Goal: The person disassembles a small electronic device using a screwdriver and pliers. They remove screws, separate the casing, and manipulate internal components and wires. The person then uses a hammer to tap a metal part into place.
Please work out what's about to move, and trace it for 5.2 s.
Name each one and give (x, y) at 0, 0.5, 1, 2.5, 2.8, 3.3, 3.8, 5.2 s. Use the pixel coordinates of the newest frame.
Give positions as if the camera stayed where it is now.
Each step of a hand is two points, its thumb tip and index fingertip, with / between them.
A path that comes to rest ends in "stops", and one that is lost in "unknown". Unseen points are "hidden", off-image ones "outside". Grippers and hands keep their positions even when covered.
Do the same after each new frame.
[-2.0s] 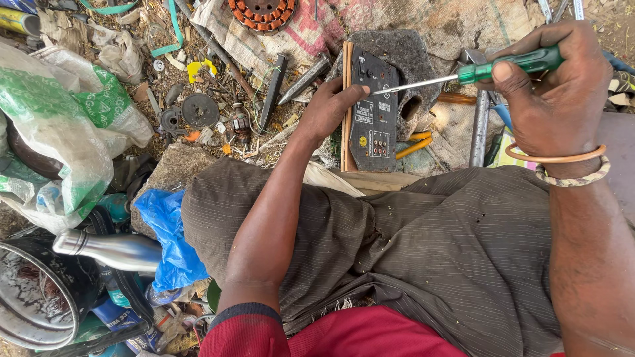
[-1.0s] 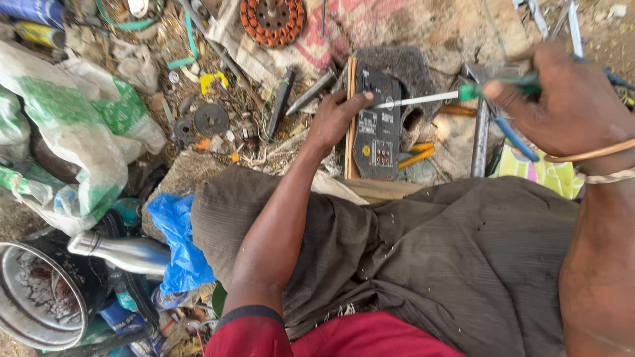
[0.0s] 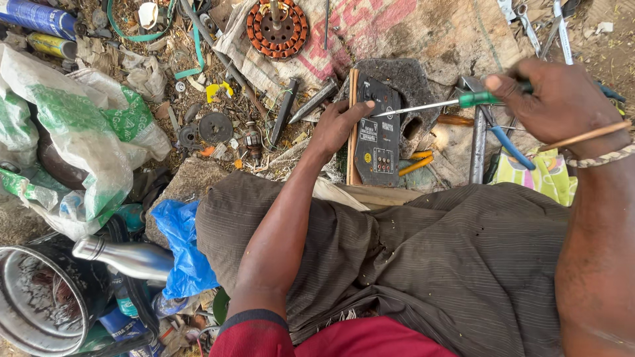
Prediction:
green-handled screwdriver: (464, 100) (466, 73) (453, 91) (448, 98) (447, 95) (450, 98) (446, 89) (450, 94)
black and wooden electronic device with transformer: (375, 129) (377, 122) (367, 135) (369, 141) stops
left hand: (370, 106)/(347, 105) (369, 102)/(360, 108) (365, 113)/(359, 117) (363, 118)/(349, 123) (363, 114)/(349, 120) (363, 115)/(358, 125) (365, 112)/(353, 119) (365, 113)/(358, 130)
right hand: (497, 99)/(515, 97) (480, 70)/(509, 34) (426, 93)/(450, 68) (409, 103)/(421, 94) (412, 110)/(424, 98) (411, 101)/(418, 98) (414, 111)/(423, 94) (417, 110)/(430, 87)

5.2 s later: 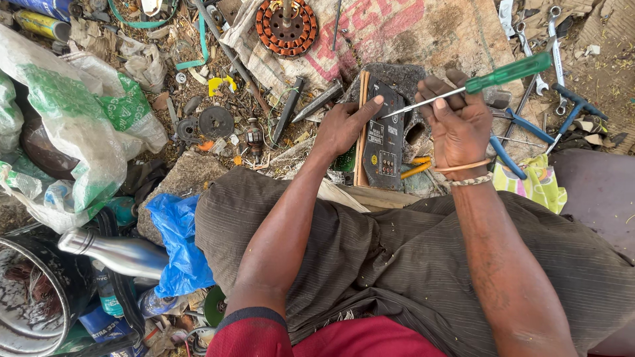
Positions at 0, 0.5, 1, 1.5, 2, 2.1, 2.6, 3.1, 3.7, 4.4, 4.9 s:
green-handled screwdriver: (469, 87) (470, 89) (487, 91) (392, 109) (387, 108) (386, 109) (477, 94) (304, 134) (363, 137) (393, 163) (452, 170)
black and wooden electronic device with transformer: (381, 131) (381, 130) (381, 127) (372, 134) (369, 132) (369, 133) (374, 124) (350, 88) (380, 113) stops
circuit board with metal heat sink: (345, 162) (345, 162) (345, 162) (345, 162) (345, 162) (345, 162) (321, 154) (274, 140) (335, 151) (374, 182) (400, 173)
left hand: (379, 102)/(365, 122) (380, 100)/(366, 116) (379, 96)/(366, 115) (365, 88)/(357, 127) (361, 85)/(356, 119) (362, 85)/(355, 124) (350, 78)/(351, 93) (326, 71)/(337, 73) (256, 90)/(267, 99) (349, 199)/(354, 160) (384, 180)/(371, 169)
right hand: (434, 101)/(448, 80) (432, 92)/(448, 75) (461, 75)/(466, 75) (377, 116)/(388, 114) (375, 114)/(386, 105) (375, 116)/(385, 109) (459, 68)/(477, 68) (262, 112)/(277, 108) (320, 150)/(347, 127) (381, 206)/(376, 150) (441, 183)/(440, 147)

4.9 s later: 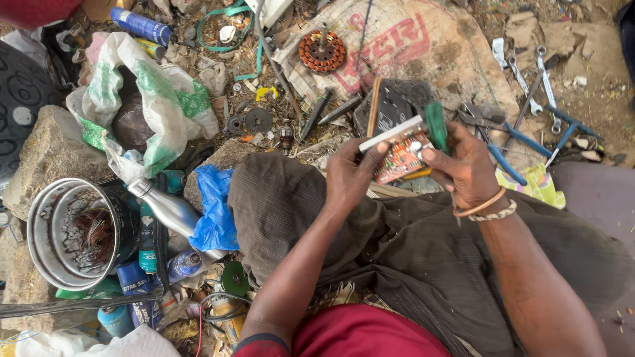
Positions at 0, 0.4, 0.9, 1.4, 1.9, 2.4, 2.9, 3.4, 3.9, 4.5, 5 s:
green-handled screwdriver: (440, 144) (473, 154) (449, 163) (445, 168) (512, 139) (441, 160) (450, 161) (454, 162) (450, 167) (429, 174) (429, 174)
circuit board with metal heat sink: (400, 152) (418, 158) (399, 169) (395, 176) (379, 167) (358, 149) (365, 163) (367, 168) (365, 170) (354, 173) (356, 173)
left hand: (384, 148)/(376, 147) (403, 154)/(399, 150) (403, 161)/(400, 142) (392, 154)/(377, 146) (369, 142)/(369, 135) (335, 124)/(358, 119) (352, 132)/(373, 128) (355, 133)/(376, 133) (359, 138)/(377, 137) (349, 141)/(368, 147) (351, 142)/(368, 145)
right hand: (430, 152)/(432, 128) (450, 163)/(451, 130) (411, 178)/(418, 145) (413, 177)/(414, 145) (520, 145)/(549, 134) (460, 168)/(470, 154) (468, 165)/(480, 158) (473, 166)/(485, 158) (463, 179)/(469, 168) (440, 188)/(439, 168) (436, 184)/(438, 166)

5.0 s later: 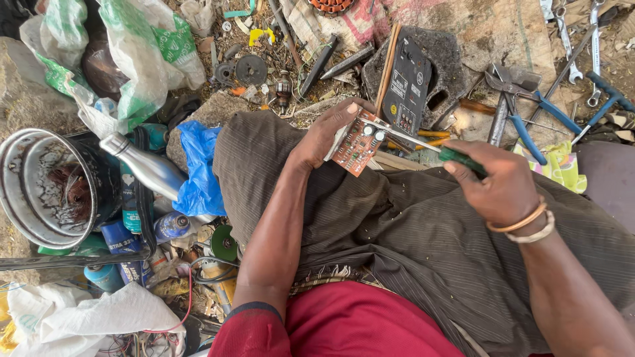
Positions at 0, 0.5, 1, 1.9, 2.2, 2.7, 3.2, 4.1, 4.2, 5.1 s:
green-handled screwdriver: (443, 153) (483, 112) (480, 111) (473, 104) (540, 78) (553, 96) (572, 90) stops
black and wooden electronic device with transformer: (405, 84) (405, 84) (405, 84) (405, 84) (405, 84) (405, 90) (443, 82) (422, 99) stops
circuit board with metal heat sink: (356, 143) (349, 103) (281, 146) hidden hidden hidden hidden hidden hidden hidden
left hand: (354, 106)/(373, 110) (369, 112)/(343, 71) (314, 137)/(261, 112) outside (76, 101)/(47, 87) (401, 102)/(382, 93) (399, 125)/(420, 96) (401, 150)/(415, 91) (400, 147)/(411, 91) (410, 121)/(411, 83)
right hand: (448, 163)/(453, 143) (481, 128)/(499, 109) (483, 122)/(496, 105) (480, 117)/(493, 102) (532, 101)/(538, 108) (561, 100)/(551, 84) (513, 65)/(485, 71) (517, 96)/(528, 94) (510, 112)/(524, 108) (472, 123)/(469, 113)

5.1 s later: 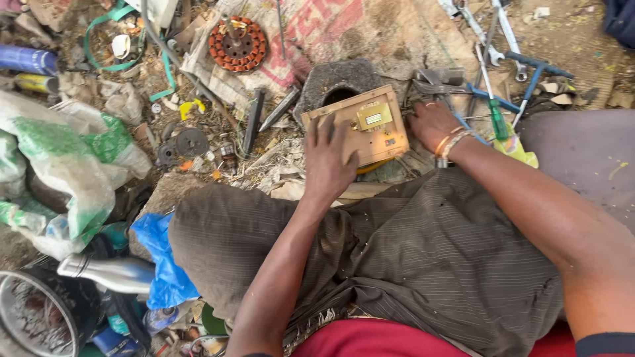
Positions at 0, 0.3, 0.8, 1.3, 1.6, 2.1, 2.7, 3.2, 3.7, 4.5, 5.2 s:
black and wooden electronic device with transformer: (357, 129) (358, 128) (369, 135) (367, 118) (353, 100) (345, 106) (336, 97) (345, 101) stops
amber-handled screwdriver: hidden hidden (418, 112) (490, 48) (453, 132) (447, 149) (438, 157) (441, 156) (436, 159) (433, 154) (405, 153)
left hand: (354, 154)/(343, 120) (372, 144)/(354, 99) (354, 137)/(349, 98) (338, 121)/(345, 100) (327, 101)/(336, 82) (320, 102)/(330, 79) (348, 117)/(324, 63) (356, 118)/(346, 68) (358, 121)/(340, 66) (356, 120)/(336, 64) (355, 114)/(342, 71)
right hand: (418, 131)/(413, 121) (421, 135)/(414, 124) (414, 126)/(413, 112) (480, 49)/(491, 38) (446, 139)/(448, 114) (435, 149)/(436, 131) (428, 158)/(430, 140) (433, 159)/(433, 139) (430, 163)/(430, 143) (425, 158)/(424, 142) (407, 168)/(402, 152)

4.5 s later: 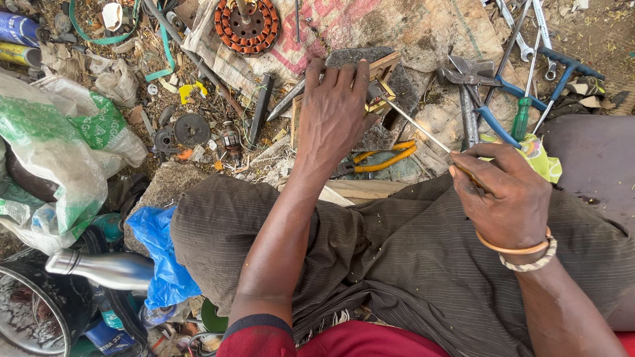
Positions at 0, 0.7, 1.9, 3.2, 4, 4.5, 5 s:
black and wooden electronic device with transformer: (357, 94) (361, 98) (360, 95) (358, 100) (376, 110) (373, 116) (377, 111)
amber-handled screwdriver: (464, 168) (431, 163) (444, 127) (474, 141) (411, 110) (419, 109) (417, 107)
left hand: (377, 121)/(361, 59) (375, 114)/(366, 67) (376, 121)/(357, 65) (372, 126)/(353, 73) (378, 111)/(366, 97) (361, 123)/(381, 107) (367, 138)/(369, 114)
right hand: (454, 171)/(456, 153) (431, 178)/(428, 161) (455, 140)/(445, 130) (467, 149)/(477, 127) (391, 115)/(413, 106) (396, 114)/(413, 103) (391, 109)/(413, 98)

